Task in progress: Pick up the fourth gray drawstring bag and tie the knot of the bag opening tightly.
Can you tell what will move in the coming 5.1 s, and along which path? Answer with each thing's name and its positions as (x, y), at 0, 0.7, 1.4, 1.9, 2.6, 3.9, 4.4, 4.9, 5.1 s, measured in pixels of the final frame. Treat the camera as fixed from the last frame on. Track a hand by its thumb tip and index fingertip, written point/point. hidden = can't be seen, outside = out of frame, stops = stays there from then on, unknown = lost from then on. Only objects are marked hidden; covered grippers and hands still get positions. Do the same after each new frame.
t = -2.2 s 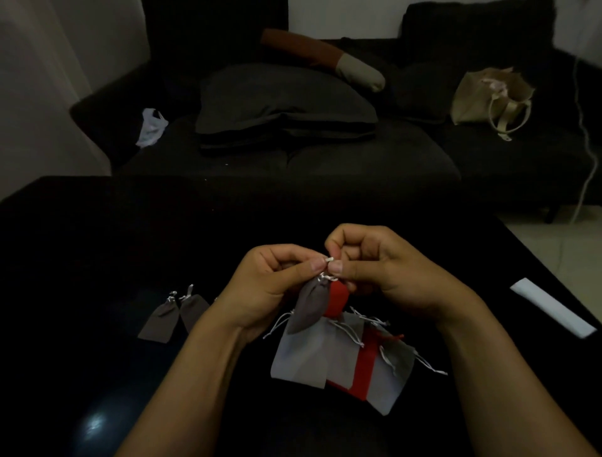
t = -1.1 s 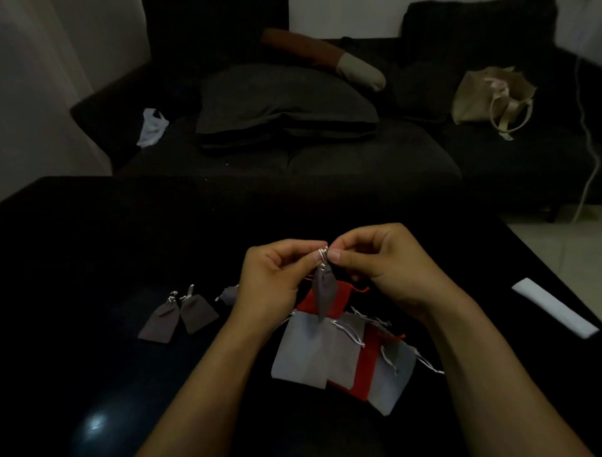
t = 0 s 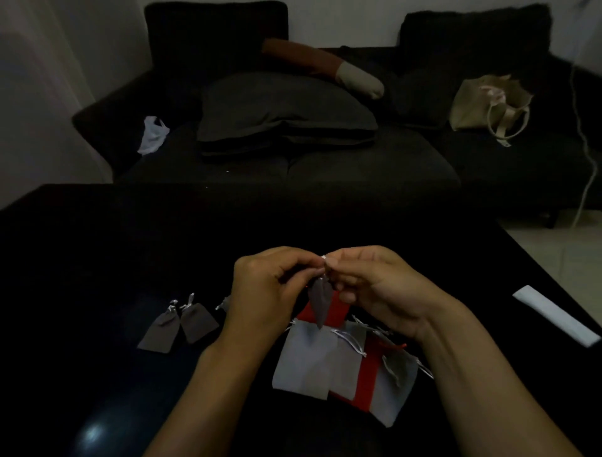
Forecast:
dark gray drawstring bag: (321, 300) (335, 312) (328, 307) (332, 285) hidden (295, 250) (278, 275) (199, 308) (200, 316)
left hand: (316, 267)/(320, 260) (333, 286)/(340, 273) (328, 275)/(334, 270) (321, 258)/(327, 256) (307, 242)/(313, 241) (291, 238)/(308, 240) (280, 246)/(301, 249) (231, 298)/(213, 290) (258, 291)/(228, 265)
right hand: (325, 260)/(312, 272) (327, 275)/(328, 279) (327, 272)/(321, 274) (325, 256)/(321, 258) (321, 239)/(310, 246) (325, 233)/(319, 249) (317, 241)/(312, 254) (322, 309)/(335, 300) (331, 349)/(341, 330)

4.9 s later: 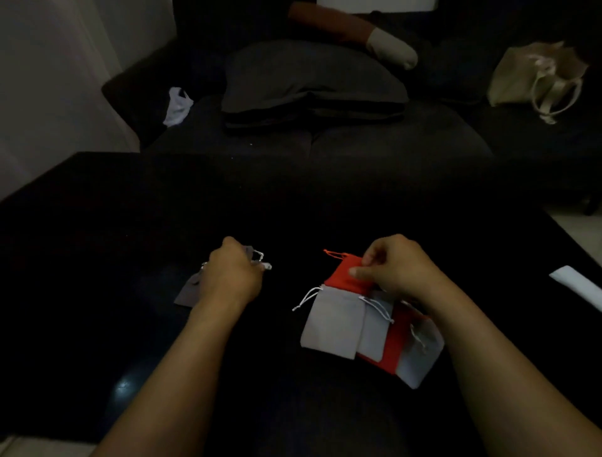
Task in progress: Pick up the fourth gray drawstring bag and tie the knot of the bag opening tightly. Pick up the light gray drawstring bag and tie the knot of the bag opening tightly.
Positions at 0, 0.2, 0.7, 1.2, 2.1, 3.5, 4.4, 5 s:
dark gray drawstring bag: (246, 254) (250, 261) (262, 281) stops
light gray drawstring bag: (334, 322) (333, 330) (352, 319) (363, 282) (373, 235) (379, 298) (358, 274) (360, 269)
left hand: (262, 261)/(244, 253) (288, 255)/(258, 229) (323, 300)/(325, 295) (316, 239)/(324, 233) (281, 177)/(291, 186) (368, 219)/(382, 254) (363, 234)/(370, 224) (357, 231)/(361, 222)
right hand: (351, 276)/(364, 269) (358, 314)/(369, 297) (383, 297)/(381, 281) (421, 250)/(413, 248) (449, 173)/(456, 195) (377, 209)/(370, 212) (358, 253)/(351, 239) (362, 226)/(355, 257)

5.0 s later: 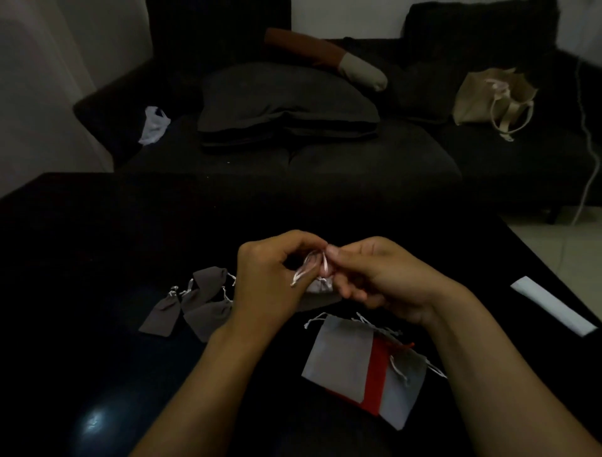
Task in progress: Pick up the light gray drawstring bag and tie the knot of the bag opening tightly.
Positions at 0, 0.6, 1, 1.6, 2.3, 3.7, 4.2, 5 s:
light gray drawstring bag: (320, 293) (327, 292) (329, 289) (331, 237) (324, 278) (322, 292) (327, 305) (333, 294)
left hand: (321, 253)/(324, 244) (329, 245)/(329, 234) (325, 246)/(324, 237) (270, 213)/(292, 219) (276, 213)/(277, 254) (322, 233)/(330, 248) (315, 253)/(327, 255) (312, 249)/(317, 239)
right hand: (325, 248)/(320, 278) (328, 232)/(319, 243) (346, 220)/(334, 209) (381, 202)/(364, 203) (321, 262)/(347, 282) (332, 242)/(324, 257) (320, 257)/(315, 250) (334, 244)/(320, 237)

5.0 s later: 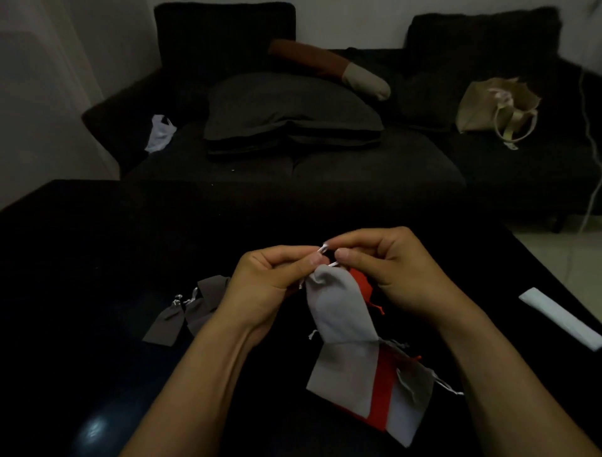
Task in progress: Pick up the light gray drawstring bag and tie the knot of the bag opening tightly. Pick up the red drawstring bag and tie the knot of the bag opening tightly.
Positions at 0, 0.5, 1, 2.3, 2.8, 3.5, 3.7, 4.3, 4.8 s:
light gray drawstring bag: (339, 305) (310, 301) (345, 321) (329, 305) (336, 318) (346, 265) (342, 267) (237, 278) (213, 308)
red drawstring bag: (361, 285) (361, 285) (361, 285) (361, 285) (361, 285) (361, 285) (361, 285) (349, 284) (321, 264)
left hand: (318, 260)/(323, 250) (304, 266)/(309, 256) (335, 280)/(332, 245) (323, 266)/(328, 256) (334, 274)/(339, 263) (310, 234)/(319, 238) (311, 232)/(319, 236) (240, 293)/(234, 267) (318, 276)/(296, 249)
right hand: (340, 255)/(326, 248) (326, 271)/(321, 273) (339, 269)/(333, 268) (335, 266)/(324, 269) (330, 256)/(339, 280) (344, 230)/(339, 247) (348, 226)/(343, 244) (355, 299)/(364, 293) (347, 268)/(343, 261)

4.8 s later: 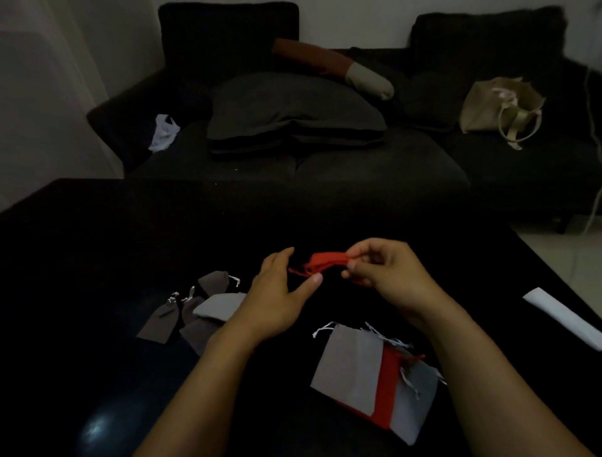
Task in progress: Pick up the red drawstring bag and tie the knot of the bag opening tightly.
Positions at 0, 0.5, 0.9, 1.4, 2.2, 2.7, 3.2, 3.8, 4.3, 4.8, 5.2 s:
red drawstring bag: (327, 262) (323, 248) (320, 262) (308, 261) (332, 294) (332, 297) (353, 320) (351, 330) (335, 315) (348, 315) (346, 320)
left hand: (322, 275)/(300, 247) (293, 234)/(308, 244) (299, 240)/(311, 249) (247, 238)/(267, 236) (269, 227)/(296, 244) (304, 236)/(320, 238) (318, 250)/(330, 267) (339, 251)/(347, 274) (316, 251)/(330, 254) (331, 265)/(328, 249) (324, 254)/(330, 237)
right hand: (352, 267)/(347, 260) (347, 269)/(341, 256) (345, 273)/(338, 263) (366, 248)/(357, 244) (363, 230)/(355, 222) (344, 253)/(339, 226) (329, 255)/(324, 250) (335, 260)/(327, 248) (336, 259)/(339, 261) (332, 280)/(335, 273) (329, 252)/(325, 261)

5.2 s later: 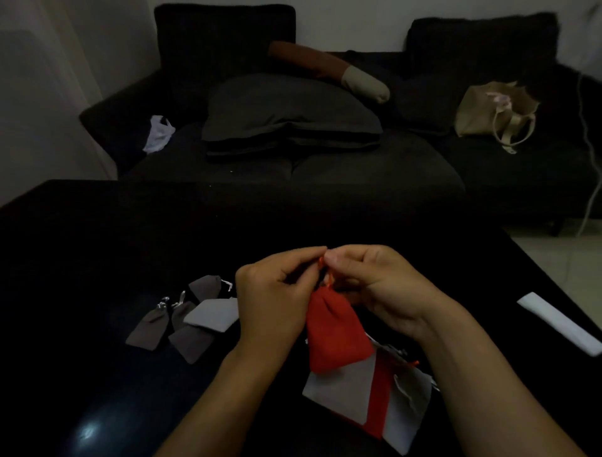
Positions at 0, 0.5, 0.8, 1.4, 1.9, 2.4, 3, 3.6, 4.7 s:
red drawstring bag: (335, 330) (339, 311) (319, 279) (314, 272) (325, 273) (313, 309) (313, 309) (301, 323) (336, 334)
left hand: (315, 258)/(322, 241) (321, 256)/(326, 241) (271, 231)/(279, 225) (280, 234)/(294, 234) (320, 278)/(323, 271) (319, 257)/(330, 271) (314, 269)/(322, 268) (315, 282)/(321, 279) (325, 287)/(323, 258)
right hand: (321, 257)/(317, 266) (340, 235)/(330, 241) (352, 226)/(350, 234) (326, 246)/(326, 248) (326, 268)/(332, 279) (325, 279)/(332, 286) (323, 272)/(320, 260) (319, 284)/(320, 282) (333, 276)/(328, 269)

